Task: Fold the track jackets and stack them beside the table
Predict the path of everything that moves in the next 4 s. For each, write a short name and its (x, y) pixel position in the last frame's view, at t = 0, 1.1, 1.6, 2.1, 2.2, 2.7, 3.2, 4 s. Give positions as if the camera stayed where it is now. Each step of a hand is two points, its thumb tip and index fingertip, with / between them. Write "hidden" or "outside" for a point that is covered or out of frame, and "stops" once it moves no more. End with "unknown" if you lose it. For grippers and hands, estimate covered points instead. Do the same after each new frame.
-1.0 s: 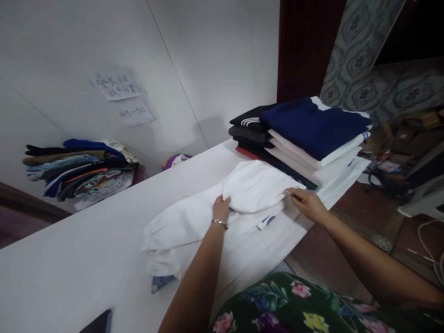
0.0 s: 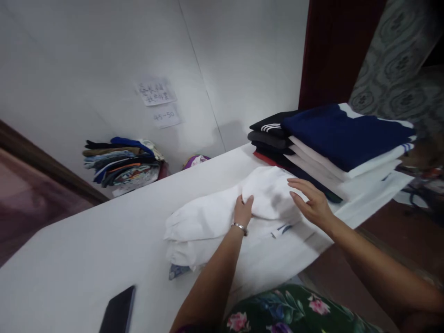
white hooded jacket with denim hem: (234, 216) (250, 211) (247, 212) (244, 212) (241, 214) (234, 216) (249, 213) (247, 215)
left hand: (251, 197)/(246, 196) (198, 214)/(196, 208) (246, 228)/(244, 214) (250, 224)/(252, 224) (247, 213)/(249, 212) (255, 213)/(246, 200) (249, 213)/(243, 202) (181, 229)/(185, 228)
right hand: (292, 195)/(286, 186) (249, 206)/(246, 195) (255, 192)/(254, 193) (252, 200)/(249, 193) (249, 208)/(245, 198) (263, 180)/(262, 171) unknown

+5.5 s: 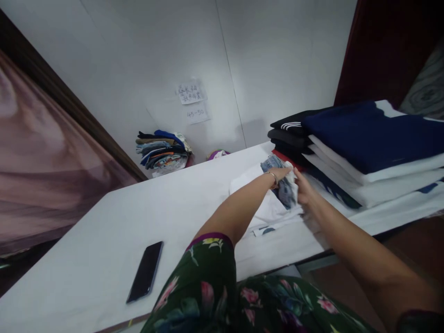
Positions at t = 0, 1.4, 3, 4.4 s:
white hooded jacket with denim hem: (265, 196) (267, 201) (246, 199) (246, 203)
left hand: (294, 165)/(287, 171) (272, 193)/(266, 186) (213, 203)/(210, 202) (244, 212)/(240, 199)
right hand: (290, 169)/(273, 180) (270, 182)/(276, 174) unknown

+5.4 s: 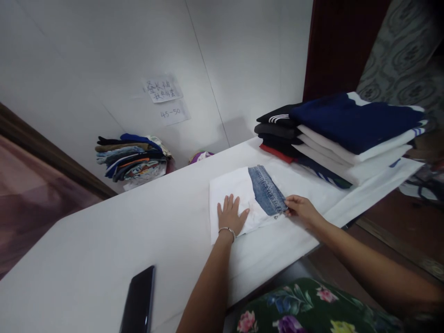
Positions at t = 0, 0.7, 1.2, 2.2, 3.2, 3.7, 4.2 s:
right hand: (282, 202)/(284, 204) (285, 204)/(282, 196) (270, 191)/(272, 175) (254, 191)/(258, 178) (244, 182)/(247, 173) (273, 182)/(278, 175) (276, 187)/(283, 179)

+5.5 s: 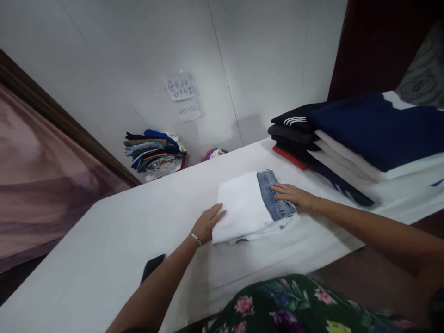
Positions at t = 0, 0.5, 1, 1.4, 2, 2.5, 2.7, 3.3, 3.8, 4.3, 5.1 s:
white hooded jacket with denim hem: (253, 206) (252, 193) (259, 213) (256, 212) (255, 212) (257, 211) (257, 213) (258, 215) (260, 216) (259, 216) (258, 213)
left hand: (220, 225)/(224, 212) (203, 178)/(208, 180) (219, 196)/(213, 194) (265, 237)/(256, 214) (260, 238)/(263, 223) (258, 229)/(251, 212) (258, 233)/(251, 214) (251, 207)/(241, 196) (246, 209)/(239, 200) (224, 217)/(216, 213) (229, 215)/(221, 207)
right hand: (285, 208)/(273, 199) (272, 157)/(269, 161) (272, 175)/(274, 182) (282, 185)/(283, 185) (283, 206)/(278, 195) (272, 176)/(274, 174) (274, 183)/(275, 179) (254, 188)/(257, 177) (259, 188)/(262, 180) (264, 197)/(262, 187) (280, 199)/(285, 187)

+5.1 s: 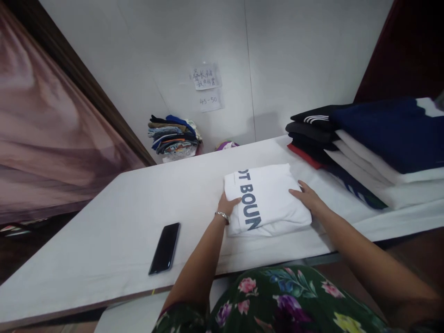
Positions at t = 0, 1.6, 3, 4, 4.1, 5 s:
white hooded jacket with denim hem: (266, 200) (255, 200) (246, 187) stops
left hand: (240, 197)/(232, 190) (226, 192)/(226, 195) (239, 215)/(237, 202) (238, 218)/(238, 208) (239, 222)/(238, 207) (238, 193)/(234, 184)
right hand: (289, 190)/(296, 180) (280, 189)/(277, 190) (274, 198)/(268, 192) (279, 201)/(268, 195) (279, 205)/(267, 195) (245, 182)/(243, 172)

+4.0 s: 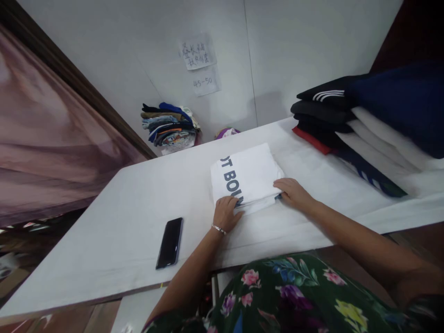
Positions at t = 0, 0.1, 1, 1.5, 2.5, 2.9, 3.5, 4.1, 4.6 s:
left hand: (241, 211)/(241, 201) (242, 216)/(240, 200) (239, 186)/(235, 176) (243, 188)/(239, 179) (226, 181)/(221, 177) (226, 181)/(221, 177) (222, 195)/(217, 187) (219, 214)/(221, 200) (215, 218)/(218, 202)
right hand: (283, 193)/(272, 186) (284, 196)/(270, 187) (246, 174)/(244, 163) (258, 166)/(259, 161) (254, 159)/(258, 154) (262, 157)/(263, 155) (285, 175)/(285, 164) (279, 192)/(270, 181) (281, 191)/(273, 185)

